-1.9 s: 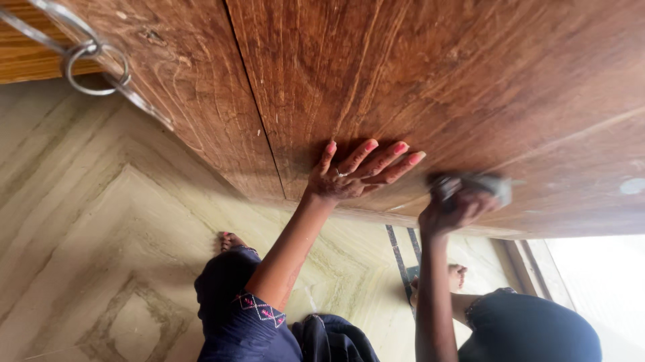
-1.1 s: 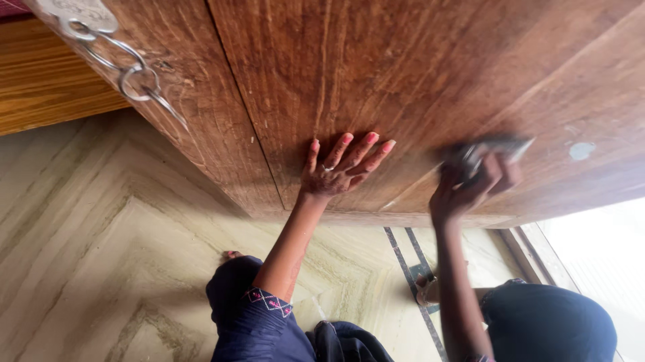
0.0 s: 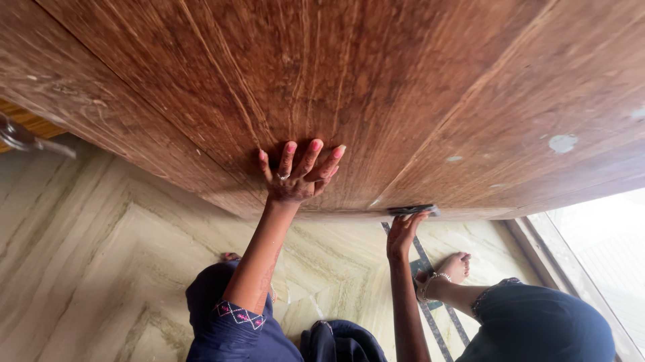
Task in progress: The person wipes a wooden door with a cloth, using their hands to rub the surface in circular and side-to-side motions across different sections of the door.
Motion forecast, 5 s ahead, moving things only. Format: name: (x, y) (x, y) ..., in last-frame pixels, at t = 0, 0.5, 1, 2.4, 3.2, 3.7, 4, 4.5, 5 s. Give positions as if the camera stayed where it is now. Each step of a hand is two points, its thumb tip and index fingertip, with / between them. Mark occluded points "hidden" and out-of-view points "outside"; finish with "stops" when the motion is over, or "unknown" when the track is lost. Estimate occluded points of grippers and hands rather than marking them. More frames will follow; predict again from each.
grey cleaning cloth: (414, 210) (443, 133) (519, 205) (413, 212) (411, 186) (385, 172) (362, 182) (379, 198) (380, 195)
left hand: (339, 163)/(340, 147) (330, 169)/(331, 145) (335, 169)/(336, 148) (413, 280)/(417, 233) (431, 224)/(417, 184) (387, 204)/(376, 170) (383, 210)/(361, 179) (404, 228)/(382, 195) (400, 228)/(382, 192)
right hand: (425, 215)/(427, 200) (383, 176)/(394, 135) (562, 199)/(546, 166) (409, 258)/(407, 239) (431, 231)/(436, 195) (402, 217)/(402, 185) (394, 229)/(380, 196) (412, 240)/(400, 208) (404, 246)/(398, 211)

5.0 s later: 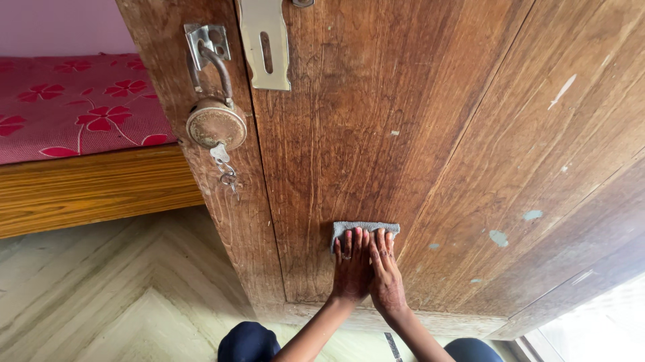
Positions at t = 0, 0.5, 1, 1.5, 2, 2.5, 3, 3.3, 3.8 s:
grey cleaning cloth: (364, 234) (338, 222) (261, 235) (271, 241) (347, 237) (367, 240) (319, 223) (263, 234) (268, 239)
left hand: (376, 261)/(366, 234) (347, 246)/(335, 222) (281, 254)/(260, 235) (303, 255)/(286, 235) (369, 259)/(353, 235) (379, 270)/(372, 243) (326, 251)/(321, 229) (276, 257)/(266, 235) (308, 251)/(272, 241)
right hand: (377, 266)/(373, 238) (345, 250)/(343, 226) (282, 264)/(270, 239) (302, 267)/(288, 242) (370, 268)/(362, 240) (376, 271)/(377, 241) (326, 253)/(326, 228) (283, 267)/(273, 240) (299, 267)/(283, 242)

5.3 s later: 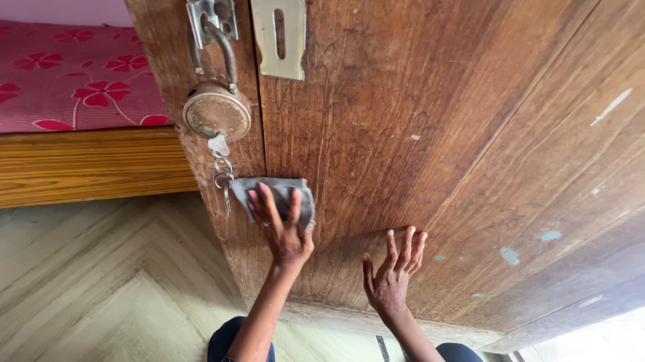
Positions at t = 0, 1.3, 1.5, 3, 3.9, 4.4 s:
grey cleaning cloth: (275, 200) (306, 226) (356, 236) (338, 227) (320, 219) (320, 217)
left hand: (311, 225)/(296, 193) (337, 251)/(313, 223) (372, 268)/(377, 237) (356, 249)/(358, 230) (340, 234)/(344, 217) (339, 235)/(344, 217)
right hand: (365, 254)/(392, 232) (368, 254)/(393, 231) (376, 259)/(391, 234) (374, 257)/(396, 232) (312, 317)/(305, 302) (297, 318)/(296, 287)

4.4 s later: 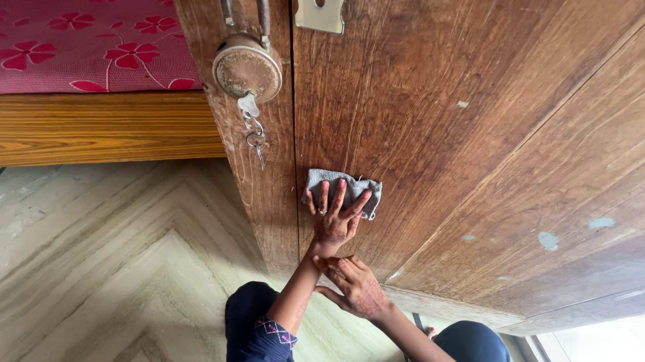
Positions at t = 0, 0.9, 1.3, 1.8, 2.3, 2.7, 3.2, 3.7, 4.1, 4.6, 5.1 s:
grey cleaning cloth: (343, 192) (342, 191) (340, 190) (341, 188) (342, 189) (342, 190) (262, 164) (271, 201) (311, 211) (425, 230) (454, 213)
left hand: (362, 212)/(368, 194) (360, 210)/(367, 192) (360, 210)/(366, 192) (362, 208)/(366, 189) (361, 207)/(367, 189) (362, 209)/(367, 190) (290, 179)/(273, 155) (295, 206)/(260, 202) (346, 216)/(306, 207) (424, 249)/(432, 222) (408, 258)/(421, 238)
right hand: (317, 290)/(317, 261) (297, 347)/(280, 327) (314, 299)/(287, 276) (328, 259)/(314, 230) (328, 287)/(312, 268) (330, 286)/(344, 289) (383, 209)/(409, 189) (377, 210)/(407, 193) (389, 233)/(408, 205) (399, 243)/(402, 229) (450, 226)/(471, 213)

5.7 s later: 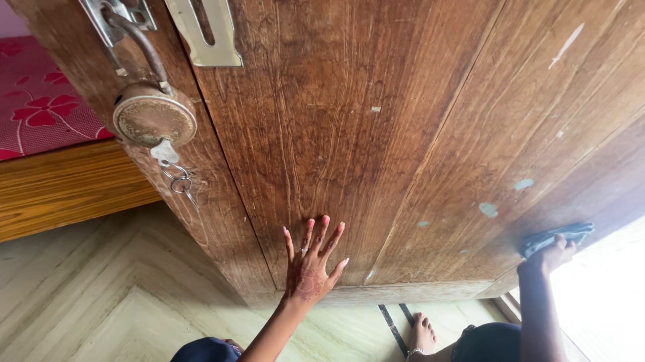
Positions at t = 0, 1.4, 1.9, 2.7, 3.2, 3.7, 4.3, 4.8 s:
grey cleaning cloth: (557, 238) (426, 199) (548, 248) (412, 216) (367, 226) (362, 226) (311, 213) (208, 208)
left hand: (347, 260)/(341, 224) (359, 246)/(342, 217) (364, 247)/(342, 217) (365, 280)/(368, 252) (367, 276)/(371, 241) (370, 272)/(378, 232) (325, 231)/(328, 208) (241, 217)/(209, 197)
right hand: (564, 244)/(559, 246) (413, 215)/(416, 194) (561, 240)/(561, 240) (374, 232)/(402, 209) (337, 248)/(348, 221) (365, 256)/(369, 243) (385, 222)/(425, 202) (384, 217)/(423, 202)

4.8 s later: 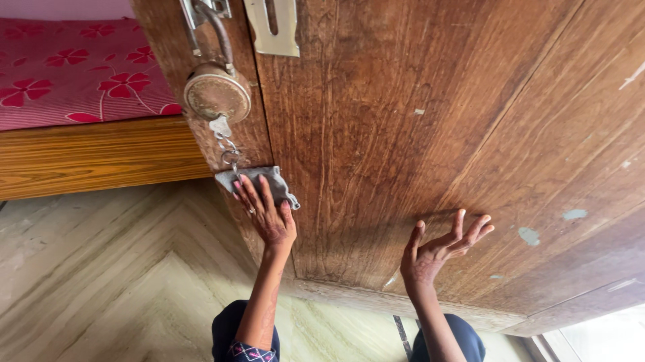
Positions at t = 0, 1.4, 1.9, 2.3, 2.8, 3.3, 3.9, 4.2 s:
grey cleaning cloth: (258, 186) (273, 210) (293, 214) (301, 212) (426, 241) (326, 194) (248, 218) (266, 239)
left hand: (285, 199)/(260, 176) (299, 218)/(265, 206) (322, 223)/(285, 207) (330, 223)/(294, 207) (437, 265)/(448, 239) (349, 211)/(340, 186) (269, 219)/(234, 213) (280, 236)/(260, 242)
right hand: (421, 221)/(465, 211) (417, 243)/(447, 220) (418, 242)/(448, 219) (417, 242)/(447, 219) (395, 270)/(402, 262) (413, 233)/(430, 218) (397, 229)/(436, 215) (395, 234)/(431, 216)

